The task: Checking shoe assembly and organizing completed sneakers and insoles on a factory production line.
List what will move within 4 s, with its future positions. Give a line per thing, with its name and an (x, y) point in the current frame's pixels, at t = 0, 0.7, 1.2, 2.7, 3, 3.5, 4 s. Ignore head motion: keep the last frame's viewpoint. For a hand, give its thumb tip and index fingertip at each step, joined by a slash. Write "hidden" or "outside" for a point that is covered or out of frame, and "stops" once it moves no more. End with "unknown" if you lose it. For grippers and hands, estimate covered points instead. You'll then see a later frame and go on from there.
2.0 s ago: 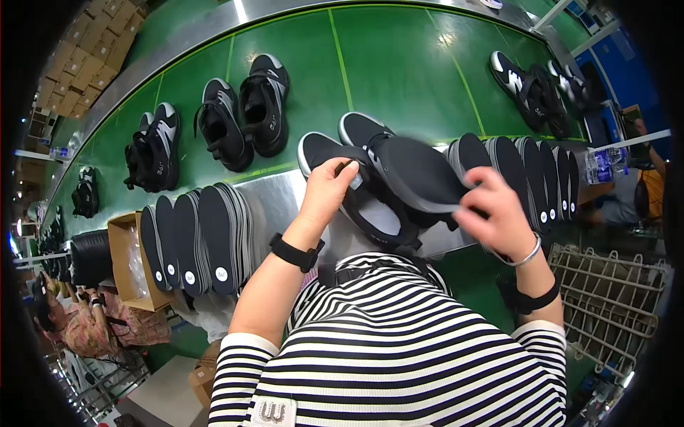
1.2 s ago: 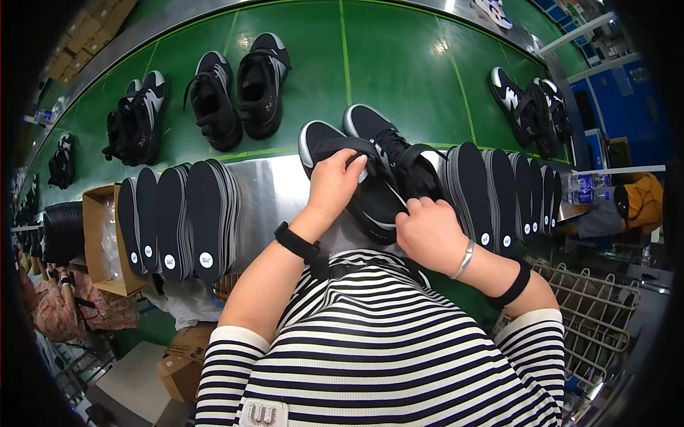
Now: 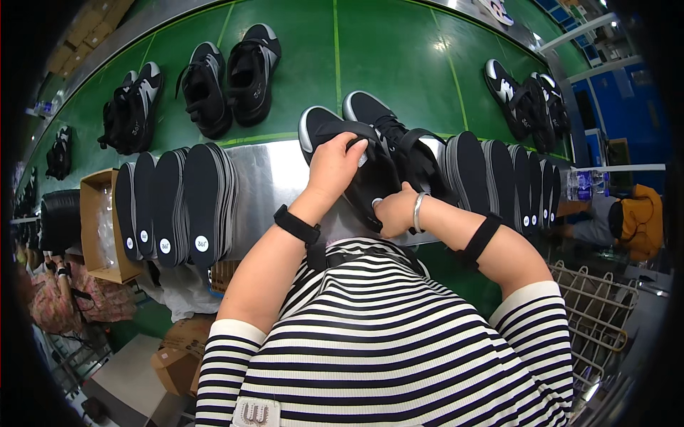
black and silver sneaker, left foot: (348, 164) (290, 165) (283, 160) stops
black and silver sneaker, right foot: (395, 144) (414, 158) (410, 167) (403, 164) stops
black insole with white sticker: (371, 192) (295, 190) (288, 191) stops
black insole with white sticker: (503, 185) (503, 185) (503, 178) (426, 187) (423, 188) (419, 189) (415, 190)
left hand: (364, 143)/(357, 141) (290, 142)/(291, 134) (398, 179)/(404, 135) (406, 151)/(400, 143) stops
right hand: (389, 232)/(387, 221) (448, 185)/(453, 174) (493, 191)/(499, 185) (438, 221)/(444, 214) (410, 193)/(410, 190) (417, 200)/(416, 200) (416, 228)/(415, 205)

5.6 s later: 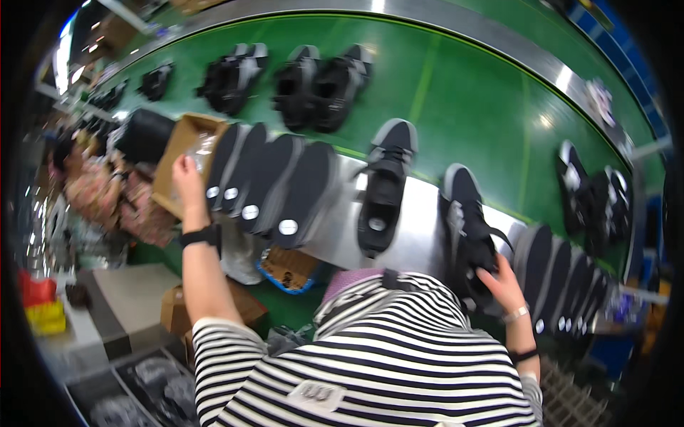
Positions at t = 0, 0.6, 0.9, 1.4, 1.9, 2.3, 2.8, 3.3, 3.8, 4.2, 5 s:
black and silver sneaker, left foot: (385, 187) (400, 195) (397, 195) (404, 200) (420, 194) (433, 113) stops
black and silver sneaker, right foot: (470, 235) (474, 216) (474, 216) (474, 216) (469, 177) (469, 117) stops
black insole with white sticker: (379, 213) (410, 226) (406, 224) (414, 225) (436, 220) (454, 126) (454, 126) (454, 126) (454, 126) hidden hidden
black and silver sneaker, left foot: (573, 187) (573, 187) (573, 187) (573, 187) (573, 187) (573, 187) (573, 187) (573, 187) (569, 182) (548, 156) (455, 240)
black and silver sneaker, right foot: (596, 208) (596, 208) (596, 208) (596, 208) (596, 208) (596, 208) (591, 210) (584, 202) (582, 192) (570, 150) (504, 244)
left hand: (192, 157)/(188, 157) (407, 220)/(401, 182) (417, 186)/(410, 186) (415, 180)/(416, 185) (424, 196)/(428, 186) (391, 230)/(380, 198) unknown
right hand: (485, 273)/(492, 253) (435, 271)/(438, 247) (407, 277)/(415, 258) (460, 251)/(466, 250) (467, 223)/(470, 223) (537, 156)/(543, 150) (595, 243)/(606, 241) (582, 230)/(590, 230) (571, 215)/(577, 215) (564, 216)/(569, 218) (531, 280)/(543, 276)

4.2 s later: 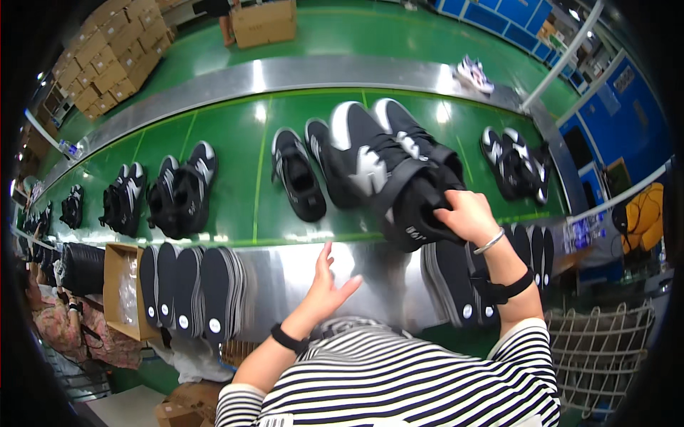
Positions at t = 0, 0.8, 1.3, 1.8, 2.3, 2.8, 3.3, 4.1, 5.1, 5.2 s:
black and silver sneaker, left foot: (383, 176) (346, 283) (347, 280) (353, 283) (348, 278) (351, 282) (350, 276) (351, 282) (289, 271) (289, 271)
black and silver sneaker, right foot: (420, 149) (389, 269) (389, 269) (389, 269) (389, 269) (389, 269) (389, 269) (389, 269) (381, 277) (381, 276)
black insole with white sticker: (482, 257) (482, 257) (485, 271) (466, 260) (399, 316) (363, 314) (365, 311) (367, 306) (285, 300) (285, 300)
left hand: (360, 283)/(326, 244) (335, 323)/(327, 323) (366, 295)/(357, 272) (356, 263)/(354, 264) (356, 265)/(355, 265) (359, 266)/(355, 263) (361, 264)/(357, 261) (358, 265)/(355, 263) (355, 315)/(338, 276) (350, 315)/(333, 278)
right hand: (441, 213)/(450, 211) (448, 280)/(461, 269) (443, 280)/(463, 260) (463, 277)/(471, 270) (377, 315)/(380, 312) (387, 333)/(398, 319) (370, 312)/(371, 310) (379, 343)/(377, 316) (401, 293)/(396, 286) (400, 292)/(396, 286)

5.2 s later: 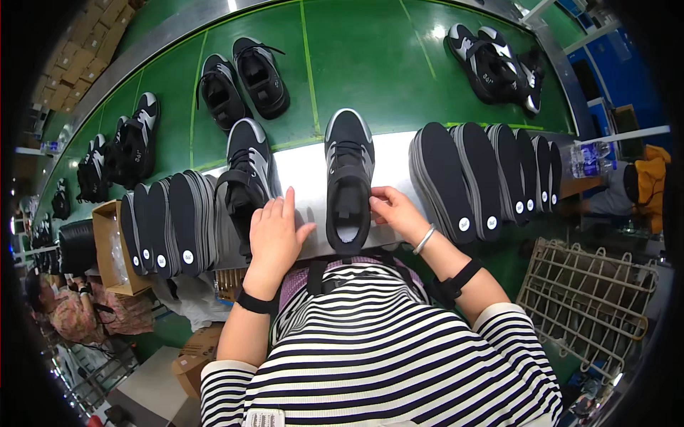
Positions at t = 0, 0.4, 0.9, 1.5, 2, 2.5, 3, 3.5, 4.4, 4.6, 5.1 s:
black and silver sneaker, right foot: (348, 181) (347, 182) (341, 182) (337, 191) (335, 189) (294, 187) (294, 187) (294, 187) (302, 183) stops
black insole with white sticker: (511, 171) (511, 171) (511, 171) (511, 171) (511, 171) (511, 171) (511, 171) (504, 168) (368, 242) (356, 216) (354, 212)
left hand: (314, 229)/(288, 187) (344, 205)/(361, 162) (342, 196)/(335, 161) (330, 165)/(328, 166) (330, 161)/(332, 162) (339, 214)/(332, 200) (110, 249)/(106, 247) (203, 205)/(199, 175) (325, 178)/(319, 167) stops
right hand: (372, 199)/(370, 193) (381, 192)/(387, 203) (355, 203)/(360, 174) (356, 162)/(353, 170) (345, 172)/(352, 169) (353, 208)/(359, 210) (409, 182)/(411, 174) (465, 187)/(484, 182) (341, 218)/(350, 209) (369, 247)/(382, 231) (352, 206)/(354, 205)

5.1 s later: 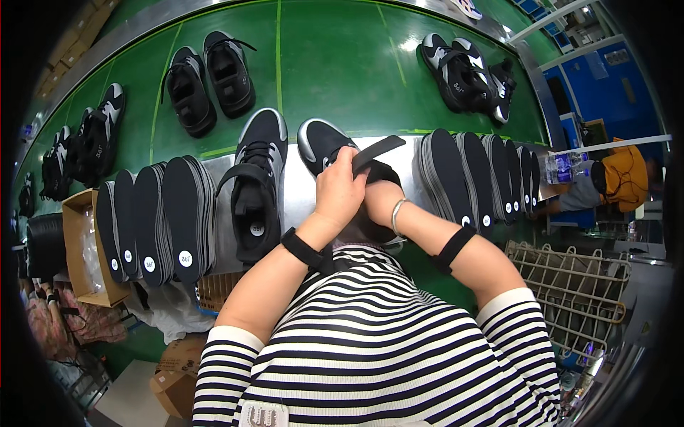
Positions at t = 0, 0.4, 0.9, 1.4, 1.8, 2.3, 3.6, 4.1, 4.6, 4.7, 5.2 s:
black and silver sneaker, left foot: (190, 92) (190, 92) (190, 92) (190, 92) (190, 92) (190, 92) (162, 93) stops
black and silver sneaker, right foot: (230, 74) (230, 74) (230, 74) (230, 74) (230, 74) (230, 74) (203, 80) (198, 94) stops
black and silver sneaker, left foot: (258, 186) (258, 186) (258, 186) (258, 186) (255, 187) (292, 171) (306, 122) (258, 80) stops
black and silver sneaker, right foot: (345, 174) (344, 175) (346, 177) (344, 178) (361, 170) (350, 160) (355, 116) (303, 77) stops
black insole with white sticker: (255, 218) (255, 218) (255, 218) (255, 218) (254, 221) (312, 210) (316, 144) (262, 89) (262, 89) (262, 89) hidden
black insole with white sticker: (379, 207) (375, 205) (370, 203) hidden hidden hidden hidden (304, 92) (304, 92) (304, 92) hidden
black and silver sneaker, left foot: (447, 74) (447, 74) (447, 74) (447, 74) (447, 74) (447, 74) (447, 74) (447, 74) (447, 74) (442, 26) (437, 50)
black and silver sneaker, right foot: (476, 73) (476, 73) (476, 73) (476, 73) (476, 73) (476, 73) (476, 73) (476, 73) (457, 57) (459, 59) (450, 74)
left hand: (364, 169)/(355, 157) (364, 170)/(354, 157) (367, 168)/(351, 158) (365, 184)/(348, 154) (246, 229)/(229, 202) (313, 194)/(295, 160) (209, 145)/(207, 119) (269, 187)/(259, 162) (310, 234)/(281, 192) (310, 234)/(281, 194) (310, 229)/(282, 185)
right hand: (370, 203)/(371, 202) (375, 208)/(374, 206) (382, 243)/(378, 210) (376, 236)/(377, 217) (378, 229)/(383, 211) (339, 241)/(340, 222) (340, 144)/(354, 146) (411, 88)/(409, 77) (453, 107)/(472, 90) (458, 102)/(477, 89) (453, 105)/(451, 111)

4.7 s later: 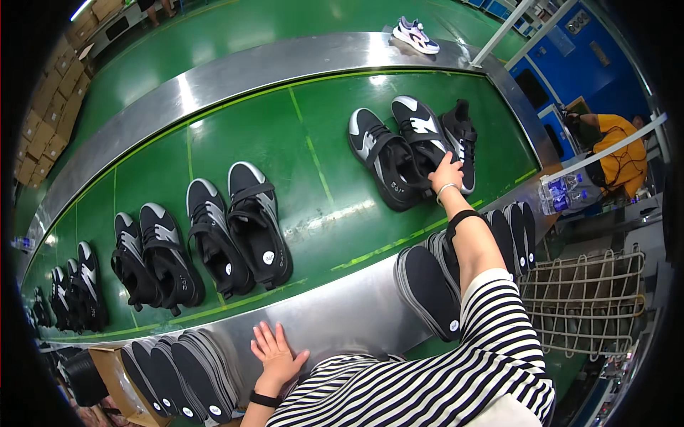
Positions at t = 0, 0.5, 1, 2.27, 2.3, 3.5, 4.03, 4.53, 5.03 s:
black and silver sneaker, right foot: (423, 139) (412, 164) (405, 167) (405, 167) (405, 167) (405, 167) (405, 167) hidden hidden
black sneaker with white markings: (460, 144) (460, 144) (459, 148) (576, 205) (581, 215) (587, 273) (582, 207) (555, 156) (554, 153)
left hand: (309, 354)/(275, 325) (308, 349)/(274, 316) (308, 346)/(273, 315) (326, 317)/(299, 286) (331, 313)/(309, 282) (407, 332)/(393, 329) (447, 299)/(437, 297) (465, 314)/(458, 315) (503, 321)/(494, 325)
right hand: (434, 175)/(452, 152) (428, 185)/(428, 188) (463, 175)/(461, 181) (572, 255)/(566, 249) (576, 266)/(570, 258) (573, 295)/(567, 292) (576, 225)/(570, 224) (549, 169)/(540, 172) (559, 184)/(558, 185)

